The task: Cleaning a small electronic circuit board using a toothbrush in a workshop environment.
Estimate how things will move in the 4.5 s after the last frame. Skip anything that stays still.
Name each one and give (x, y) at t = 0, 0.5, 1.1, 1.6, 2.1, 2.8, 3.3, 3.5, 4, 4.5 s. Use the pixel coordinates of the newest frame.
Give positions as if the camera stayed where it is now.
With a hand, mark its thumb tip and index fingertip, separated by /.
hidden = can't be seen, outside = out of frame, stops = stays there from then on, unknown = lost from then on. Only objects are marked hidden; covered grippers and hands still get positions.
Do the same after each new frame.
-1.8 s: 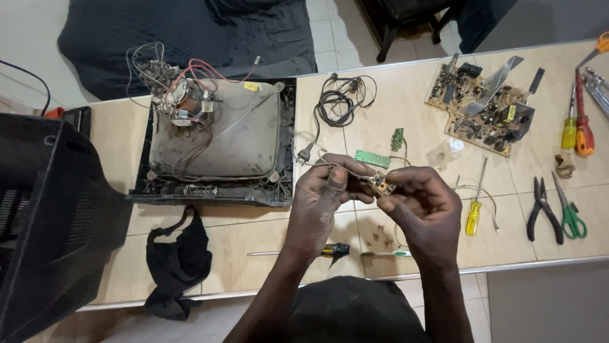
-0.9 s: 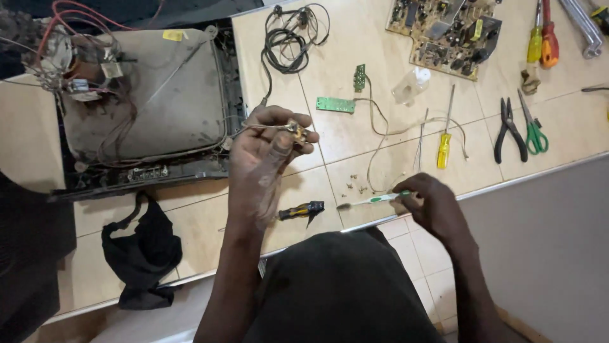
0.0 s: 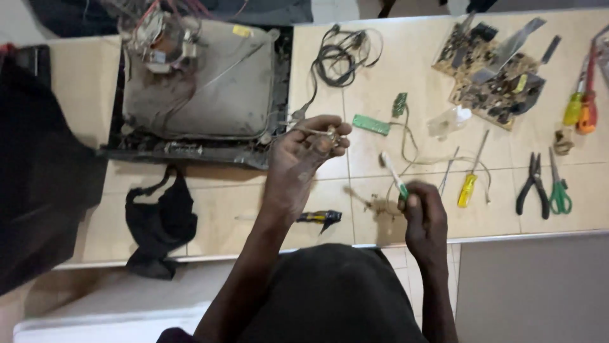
small circuit board with attached wires: (334, 137) (342, 141) (340, 134) (332, 135) (339, 147) (327, 133) (336, 141) (335, 137) (339, 148) (335, 150)
white and green toothbrush: (399, 182) (401, 170) (371, 167) (357, 169) (362, 160) (391, 155) (371, 175) (407, 173) (367, 160) (389, 153)
left hand: (330, 140)/(335, 121) (337, 143)/(342, 122) (345, 141)/(345, 117) (334, 140)/(333, 120) (333, 149)/(334, 132) (321, 135)/(335, 119) (328, 136)/(340, 121) (330, 135)/(343, 118) (335, 144)/(347, 124) (327, 146)/(340, 119)
right hand: (415, 197)/(405, 190) (401, 180)/(404, 164) (380, 180)/(383, 164) (370, 178)/(370, 166) (367, 166)/(365, 155) (398, 168)/(397, 152) (383, 184)/(380, 170) (413, 186)/(410, 170) (374, 161)/(372, 156) (390, 163)/(387, 157)

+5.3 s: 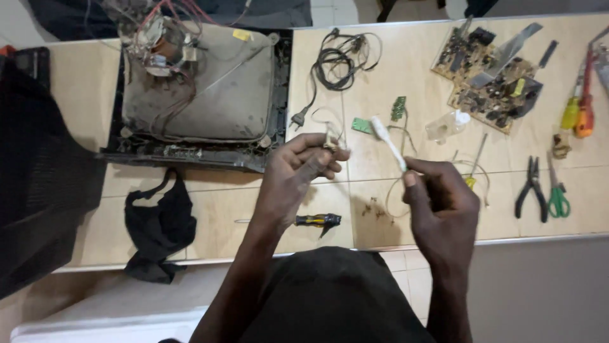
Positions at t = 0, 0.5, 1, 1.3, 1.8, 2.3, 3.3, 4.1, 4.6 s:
small circuit board with attached wires: (331, 144) (355, 161) (361, 174) (345, 165) (355, 169) (338, 156) (348, 161) (328, 159) (313, 148)
white and green toothbrush: (402, 164) (376, 177) (383, 164) (401, 183) (386, 193) (378, 195) (372, 178) (367, 183) (369, 197)
left hand: (331, 154)/(336, 141) (346, 163)/(367, 135) (352, 173)/(376, 151) (340, 162)/(343, 125) (350, 162)/(347, 139) (332, 155)/(331, 153) (354, 168)/(363, 151) (330, 158)/(342, 147) (316, 157)/(334, 138)
right hand: (411, 174)/(408, 163) (385, 187)/(379, 174) (389, 180)/(385, 166) (410, 193)/(407, 178) (397, 204)/(390, 188) (389, 206)/(382, 194) (381, 189)/(378, 176) (372, 193)/(369, 179) (381, 203)/(375, 191)

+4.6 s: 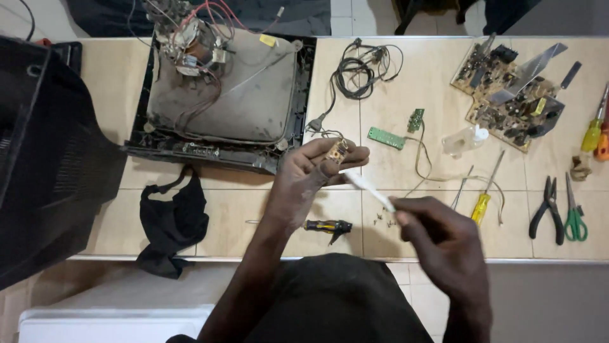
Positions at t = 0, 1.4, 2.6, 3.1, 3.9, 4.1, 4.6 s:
small circuit board with attached wires: (337, 153) (349, 157) (361, 170) (362, 171) (353, 170) (349, 169) (334, 161)
white and green toothbrush: (388, 205) (410, 194) (398, 184) (385, 205) (418, 177) (402, 196) (390, 198)
left hand: (341, 162)/(356, 145) (356, 169)/(354, 153) (367, 182)/(363, 158) (359, 183)/(362, 158) (359, 184)/(356, 155) (354, 177)/(359, 154) (334, 163)/(337, 157)
right hand: (400, 212)/(394, 199) (418, 210)/(418, 197) (409, 197)/(410, 182) (394, 209)/(392, 197) (422, 190)/(426, 177) (412, 205)/(412, 193) (400, 207)/(397, 197)

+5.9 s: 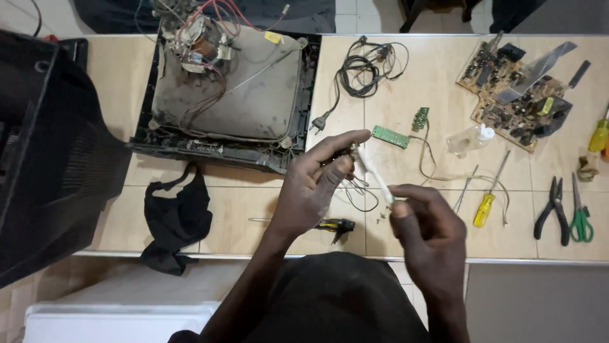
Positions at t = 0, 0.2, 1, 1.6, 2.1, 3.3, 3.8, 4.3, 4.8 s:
small circuit board with attached wires: (346, 153) (358, 155) (345, 140) (330, 137) (338, 150) (332, 136) (344, 144) (348, 158) (349, 155)
white and green toothbrush: (387, 193) (388, 178) (373, 192) (365, 187) (370, 174) (397, 189) (427, 168) (434, 169) (420, 163)
left hand: (350, 160)/(367, 134) (354, 163)/(368, 138) (340, 149)/(362, 129) (331, 150)/(352, 131) (337, 154)/(351, 138) (326, 137)/(326, 136) (336, 145)/(336, 142) (352, 160)/(345, 153) (357, 159)/(345, 151)
right hand: (399, 203)/(392, 192) (400, 190)/(395, 180) (385, 202)/(381, 190) (377, 194)/(374, 182) (381, 184)/(377, 172) (411, 202)/(410, 188) (377, 190)/(402, 151) (393, 192)/(386, 190) (383, 179)/(383, 188)

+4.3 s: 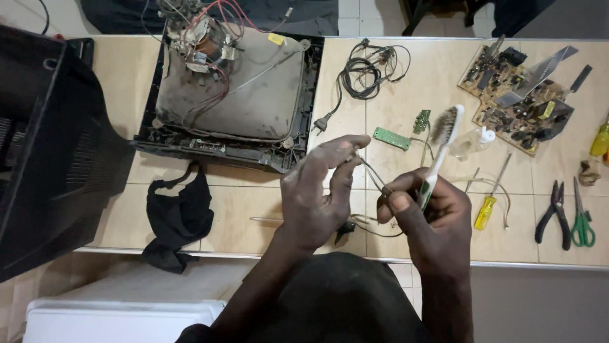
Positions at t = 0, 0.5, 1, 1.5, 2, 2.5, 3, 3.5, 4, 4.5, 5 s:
small circuit board with attached wires: (350, 157) (351, 154) (344, 172) (345, 171) (377, 157) (370, 164) (365, 157) (362, 152) (369, 166) (327, 139) (350, 160)
white and green toothbrush: (435, 170) (422, 163) (383, 177) (396, 168) (420, 161) (448, 165) (457, 154) (410, 187) (388, 189) (378, 198) (370, 184)
left hand: (354, 159)/(347, 152) (359, 157)/(347, 150) (347, 161)/(342, 140) (356, 165)/(348, 144) (361, 177)/(366, 136) (361, 170)/(383, 149) (355, 166)/(373, 134) (354, 156)/(359, 139) (367, 167)/(370, 145) (332, 145)/(335, 128) (353, 160)/(356, 141)
right hand: (394, 192)/(387, 190) (384, 178)/(385, 188) (365, 187)/(368, 196) (364, 179)/(365, 186) (388, 178)/(382, 188) (406, 183)/(401, 195) (459, 164)/(429, 168) (416, 206)/(420, 186) (394, 205)/(394, 187) (385, 217)/(382, 198) (376, 197)/(374, 179)

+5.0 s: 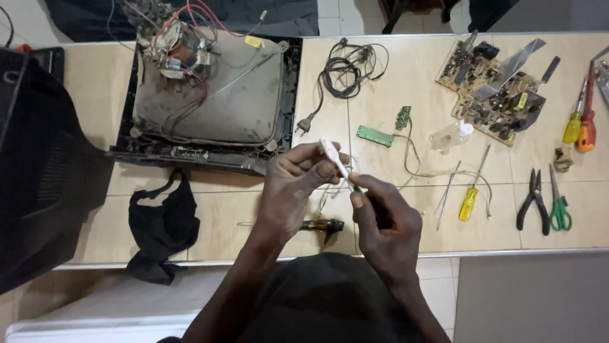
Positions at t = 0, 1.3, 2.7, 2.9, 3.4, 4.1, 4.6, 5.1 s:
small circuit board with attached wires: (329, 160) (327, 145) (317, 136) (317, 141) (322, 146) (331, 151) (313, 143) (320, 155)
white and green toothbrush: (350, 183) (349, 179) (364, 183) (380, 177) (343, 181) (348, 178) (341, 179) (342, 179)
left hand: (332, 160)/(335, 140) (330, 150)/(326, 126) (317, 144)/(312, 125) (318, 150)/(314, 125) (318, 149)/(320, 128) (330, 156)/(332, 137) (314, 152)/(312, 130) (317, 160)/(317, 135)
right hand: (357, 196)/(354, 178) (357, 194)/(347, 176) (372, 201)/(364, 184) (386, 194)/(381, 176) (353, 193)/(346, 177) (358, 192)/(347, 174) (349, 198)/(339, 184) (351, 194)/(340, 179)

